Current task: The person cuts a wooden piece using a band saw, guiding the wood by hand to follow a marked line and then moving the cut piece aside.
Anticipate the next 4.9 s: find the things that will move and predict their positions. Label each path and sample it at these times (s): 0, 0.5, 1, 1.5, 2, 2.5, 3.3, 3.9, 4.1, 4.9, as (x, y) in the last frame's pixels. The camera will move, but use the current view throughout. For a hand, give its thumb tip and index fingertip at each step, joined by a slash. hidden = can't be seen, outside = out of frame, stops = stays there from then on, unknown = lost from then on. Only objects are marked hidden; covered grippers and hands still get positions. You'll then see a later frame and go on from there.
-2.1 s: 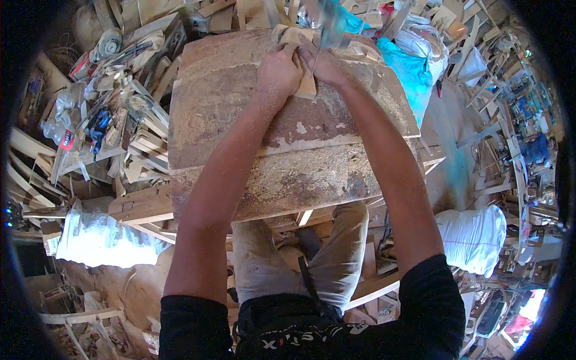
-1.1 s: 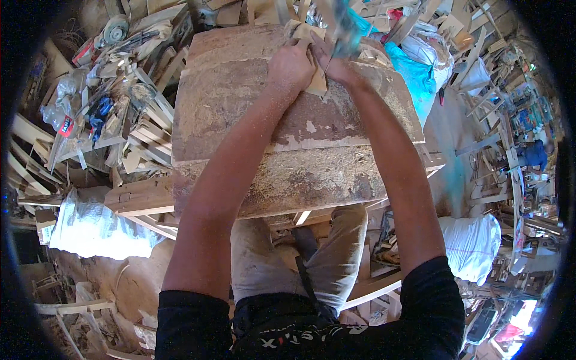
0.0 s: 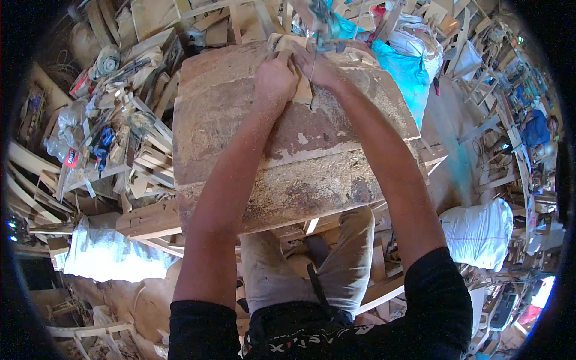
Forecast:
curved light wooden piece: (298, 68) (292, 69) (292, 69) (286, 67) (284, 66) (285, 63) (287, 59) (256, 76) (233, 95) (231, 183)
narrow wooden offcut: hidden hidden hidden hidden hidden hidden hidden (287, 88) (301, 95) (369, 285)
left hand: (295, 63)/(291, 54) (287, 64)/(284, 57) (290, 61)/(287, 52) (285, 61)/(283, 54) (284, 60)/(278, 60) (285, 58)/(282, 50) (284, 61)/(280, 53) (248, 75)/(250, 63) (224, 101)/(223, 87) (197, 198)/(224, 165)
right hand: (294, 59)/(291, 44) (288, 60)/(285, 45) (292, 60)/(292, 57) (289, 60)/(287, 53) (286, 55)/(282, 49) (286, 54)/(286, 41) (280, 54)/(282, 42) (280, 62)/(280, 51) (291, 72)/(295, 53) (376, 277)/(377, 271)

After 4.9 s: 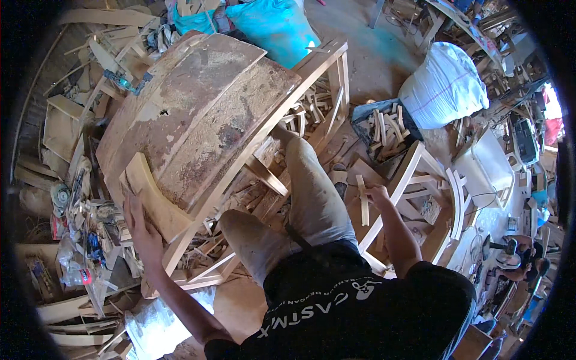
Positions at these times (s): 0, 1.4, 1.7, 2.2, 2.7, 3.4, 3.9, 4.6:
curved light wooden piece: (155, 200) (240, 108) (224, 126) (212, 139) (184, 157) (197, 137) (193, 129) (192, 125)
left hand: (145, 225)/(139, 193) (153, 201)/(138, 199) (154, 201)/(139, 198) (154, 202)/(140, 200) (154, 205)/(139, 202) (153, 106)/(143, 105) (151, 100)/(140, 104) (150, 99)/(140, 101)
right hand: (363, 187)/(361, 181) (286, 131)/(287, 109) (270, 142)/(266, 132) (269, 157)/(252, 153) (222, 177)/(221, 122) (212, 194)/(188, 142) (209, 178)/(187, 125) (208, 169)/(184, 121)

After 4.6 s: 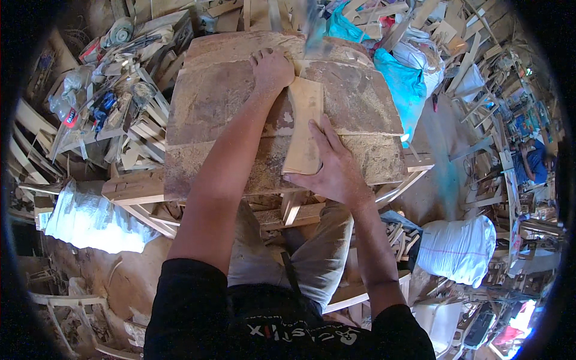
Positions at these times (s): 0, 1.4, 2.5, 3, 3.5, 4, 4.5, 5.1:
curved light wooden piece: (305, 124) (304, 121) (306, 119) (308, 118) (307, 116) (305, 115) stops
right hand: (293, 178)/(316, 122) (285, 174)/(310, 120) (287, 171)/(313, 116) (291, 171)/(314, 114) (292, 169)/(315, 113) (290, 167)/(312, 112) (295, 164)/(313, 107) (293, 162)/(313, 107)

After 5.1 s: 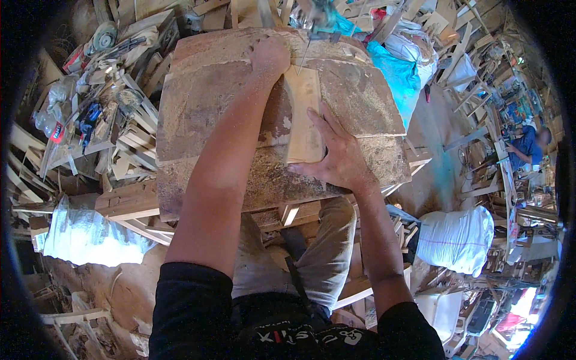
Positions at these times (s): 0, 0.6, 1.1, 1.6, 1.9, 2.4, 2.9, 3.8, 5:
curved light wooden piece: (304, 113) (302, 111) (299, 109) (299, 107) (295, 106) (295, 104) (294, 100) (293, 98) (291, 92)
left hand: (279, 50)/(273, 46) (279, 49)/(272, 47) (276, 48)/(269, 45) (279, 47)/(271, 42) (274, 46)/(267, 40) (277, 44)/(268, 38) (276, 42)/(272, 36) (280, 40)/(277, 34) (289, 36)/(286, 33)
right hand: (294, 171)/(313, 110) (293, 166)/(313, 106) (290, 164)/(309, 105) (288, 161)/(309, 103) (284, 159)/(308, 102) (282, 155)/(313, 97) (280, 152)/(311, 95) (278, 145)/(309, 92) (265, 134)/(306, 87)

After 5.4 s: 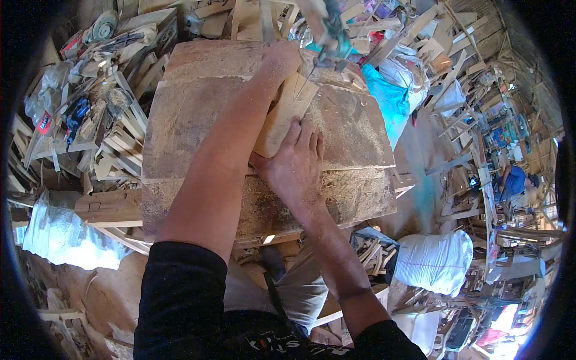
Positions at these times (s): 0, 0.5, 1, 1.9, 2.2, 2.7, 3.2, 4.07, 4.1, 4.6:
left hand: (292, 56)/(290, 52) (294, 57)/(295, 53) (299, 57)/(298, 53) (278, 53)/(278, 48) (278, 54)/(282, 49) (278, 66)/(282, 59) (279, 62)/(286, 54) (275, 59)/(282, 55) stops
right hand: (253, 153)/(300, 119) (279, 139)/(288, 127) (274, 135)/(287, 124) (266, 162)/(299, 124) (276, 165)/(301, 123) (306, 129)/(305, 115) (311, 125)/(309, 113) (308, 120)/(307, 109) stops

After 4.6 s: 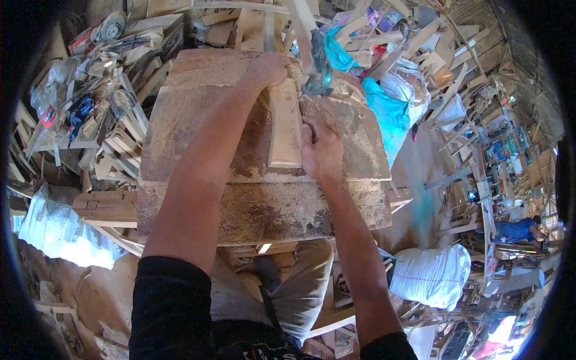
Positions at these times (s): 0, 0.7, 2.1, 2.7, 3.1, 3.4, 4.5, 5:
curved light wooden piece: (285, 121) (284, 118) (282, 123) (286, 120) (287, 119) (284, 117) (286, 110) (287, 109)
left hand: (278, 70)/(278, 67) (274, 69)/(273, 66) (276, 81)/(271, 79) (269, 80)/(261, 77) (273, 78)/(263, 76) (274, 77)/(265, 76) (285, 73)/(281, 72) (286, 71)/(283, 70)
right hand: (305, 128)/(307, 119) (303, 125)/(304, 117) (303, 119)/(305, 107) (305, 111)/(306, 101) (305, 112)/(306, 103) stops

